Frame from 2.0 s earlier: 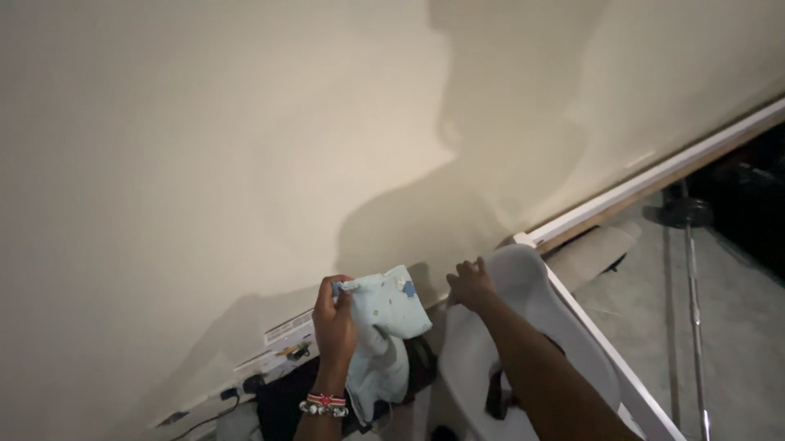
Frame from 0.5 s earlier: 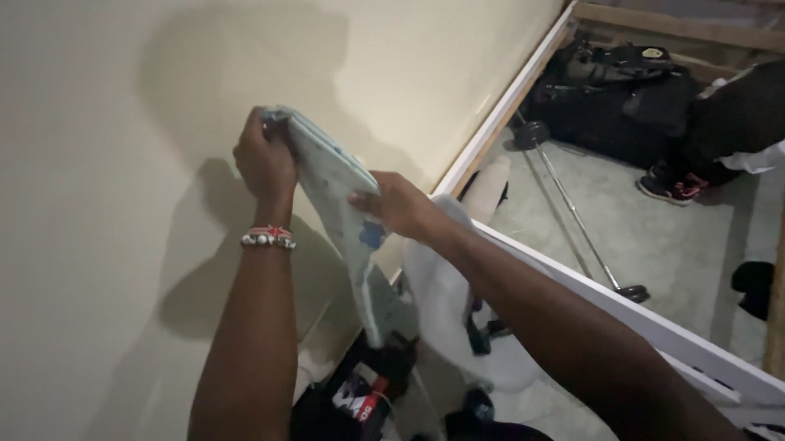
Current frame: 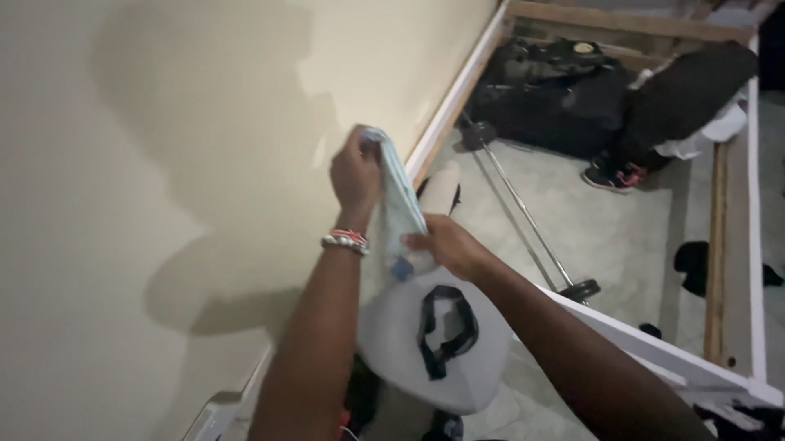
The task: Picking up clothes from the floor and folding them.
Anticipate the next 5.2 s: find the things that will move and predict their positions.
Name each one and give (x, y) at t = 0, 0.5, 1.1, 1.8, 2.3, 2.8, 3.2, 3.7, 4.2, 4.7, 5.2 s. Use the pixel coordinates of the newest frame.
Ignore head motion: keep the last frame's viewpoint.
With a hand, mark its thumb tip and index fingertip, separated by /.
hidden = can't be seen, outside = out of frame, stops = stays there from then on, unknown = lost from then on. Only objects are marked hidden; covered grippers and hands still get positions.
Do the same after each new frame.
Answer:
light blue patterned cloth: (400, 214) (401, 283) (366, 297) (362, 297) (366, 283) (368, 288) (362, 295) (342, 289) (329, 272) stops
black goggles with strap: (446, 328) (446, 328) (446, 328) (446, 328) (446, 328) (446, 328) (446, 328) (446, 328) (416, 320) (424, 322) (417, 314)
left hand: (369, 144)/(369, 129) (472, 258)/(476, 234) (318, 319)/(323, 340) (304, 306)/(310, 304) (332, 314)/(325, 323) (343, 295)/(329, 287) (341, 292)/(331, 288) (319, 285)/(309, 283) (381, 272)/(378, 258) (414, 325)/(409, 326) (402, 328)/(388, 318)
right hand: (402, 241)/(400, 237) (487, 311)/(486, 307) (383, 257)/(385, 243) (371, 249)/(374, 247) (399, 256)/(401, 247) (379, 261)/(370, 232) (365, 258)/(348, 231) (343, 260)/(331, 232) (412, 284)/(413, 272) (437, 342)/(438, 336) (424, 319)/(424, 311)

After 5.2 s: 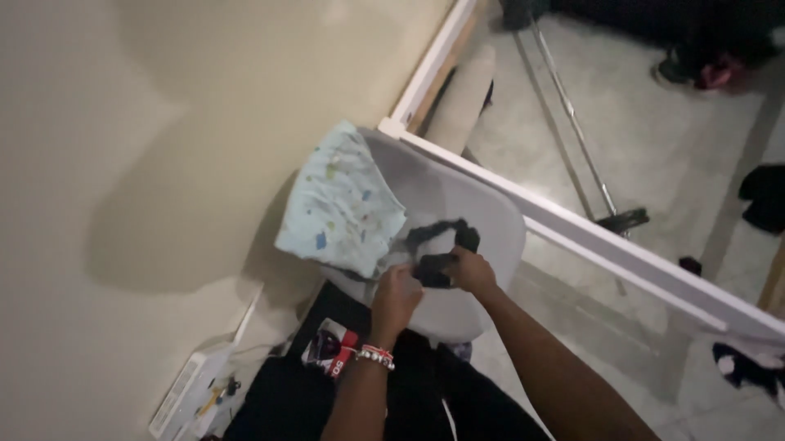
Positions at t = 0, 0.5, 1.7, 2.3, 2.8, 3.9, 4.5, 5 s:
black goggles with strap: (439, 255) (362, 418) outside outside outside outside outside hidden
left hand: (427, 285)/(409, 268) (396, 414)/(333, 334) outside outside outside outside outside outside
right hand: (451, 268)/(451, 257) (390, 394)/(380, 376) outside outside outside outside outside outside

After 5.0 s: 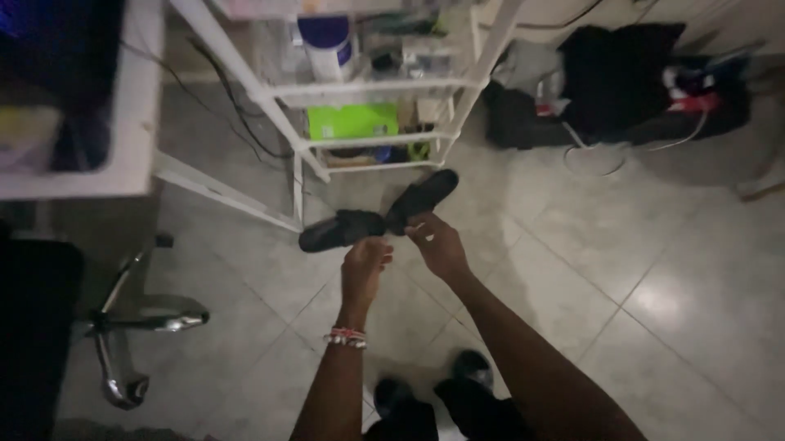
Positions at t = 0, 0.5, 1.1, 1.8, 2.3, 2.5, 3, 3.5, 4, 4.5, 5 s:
black slide sandal: (422, 200) (422, 200) (415, 199) (431, 224) (428, 206) (427, 205) (421, 206) (420, 208) (400, 207) (401, 201) (411, 198)
black slide sandal: (341, 230) (341, 230) (341, 230) (341, 230) (341, 230) (341, 230) (341, 224) (366, 218) (368, 213) (369, 213) (376, 213)
left hand: (382, 242)/(382, 242) (397, 240)/(397, 240) (375, 231)/(375, 234) (381, 221)/(379, 218) (378, 222)/(376, 225) (375, 225)/(373, 226) (363, 228)/(362, 233) (375, 210)/(368, 209) (375, 208)/(376, 211) (367, 218)/(372, 222) (379, 239)/(378, 232)
right hand: (405, 230)/(410, 225) (407, 231)/(412, 229) (408, 209)/(410, 201) (415, 198)/(426, 213) (423, 205)/(434, 205) (420, 209)/(429, 211) (415, 212)/(418, 192) (412, 208)/(408, 207) (391, 212)/(388, 206) (382, 196)/(380, 201) (417, 199)/(401, 200)

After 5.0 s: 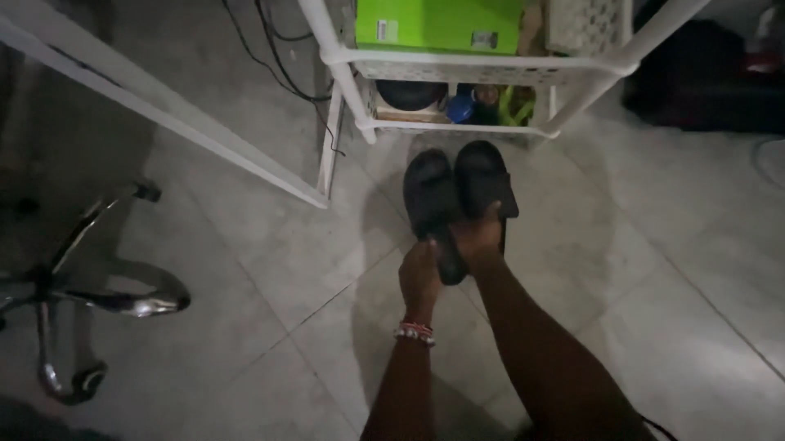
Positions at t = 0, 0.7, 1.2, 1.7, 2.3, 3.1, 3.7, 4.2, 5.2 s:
black slide sandal: (486, 196) outside hidden hidden hidden outside outside outside outside
black slide sandal: (433, 211) outside hidden hidden hidden outside outside outside outside
left hand: (431, 253)/(430, 241) outside unknown
right hand: (500, 199)/(471, 196) outside unknown

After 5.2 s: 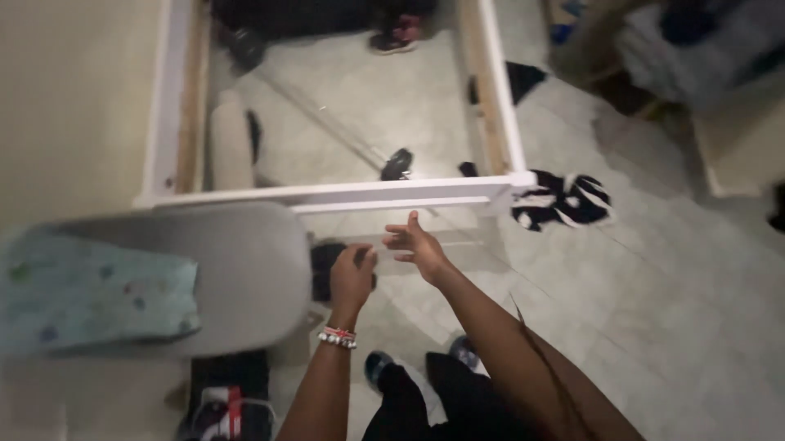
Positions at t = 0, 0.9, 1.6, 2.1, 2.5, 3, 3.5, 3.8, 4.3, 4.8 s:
black and white striped garment: (562, 201) (562, 201) (562, 201) (562, 201) (552, 206) (603, 153) (698, 110) (774, 77) outside (780, 46)
left hand: (372, 255)/(369, 253) (602, 233)/(591, 235) (599, 178)/(590, 182) (572, 185)/(564, 191) (575, 172)/(570, 177) (616, 161)/(600, 136) (730, 68)/(715, 74) outside outside (767, 64)/(740, 48)
right hand: (419, 212)/(388, 228) (691, 203)/(642, 215) (612, 189)/(595, 200) (553, 207)/(556, 203) (535, 217)/(536, 218) (661, 138)/(638, 131) (750, 112)/(735, 116) (755, 109)/(771, 83) outside outside

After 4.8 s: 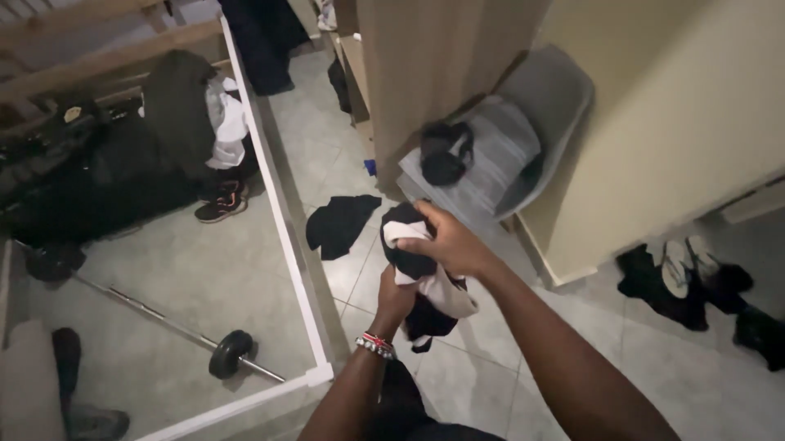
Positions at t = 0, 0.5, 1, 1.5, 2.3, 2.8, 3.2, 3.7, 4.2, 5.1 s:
black and white striped garment: (422, 276) (356, 208) (327, 176) (297, 117) (215, 89) (164, 75) (173, 96) (173, 96) (173, 96) hidden
left hand: (434, 279)/(415, 259) (337, 164)/(338, 161) (269, 157)/(305, 168) (278, 46)/(268, 45) (199, 46)/(163, 60) (141, 33)/(109, 34) (119, 29)/(105, 44) (144, 41)/(143, 49) (220, 85)/(225, 84) (317, 171)/(316, 176)
right hand: (401, 245)/(415, 207) (368, 192)/(373, 196) (325, 112)/(324, 122) (296, 68)/(297, 62) (187, 49)/(197, 46) (116, 7)/outside (117, 20)/(139, 14) (138, 26)/(153, 32) (234, 64)/(241, 75) (323, 173)/(332, 178)

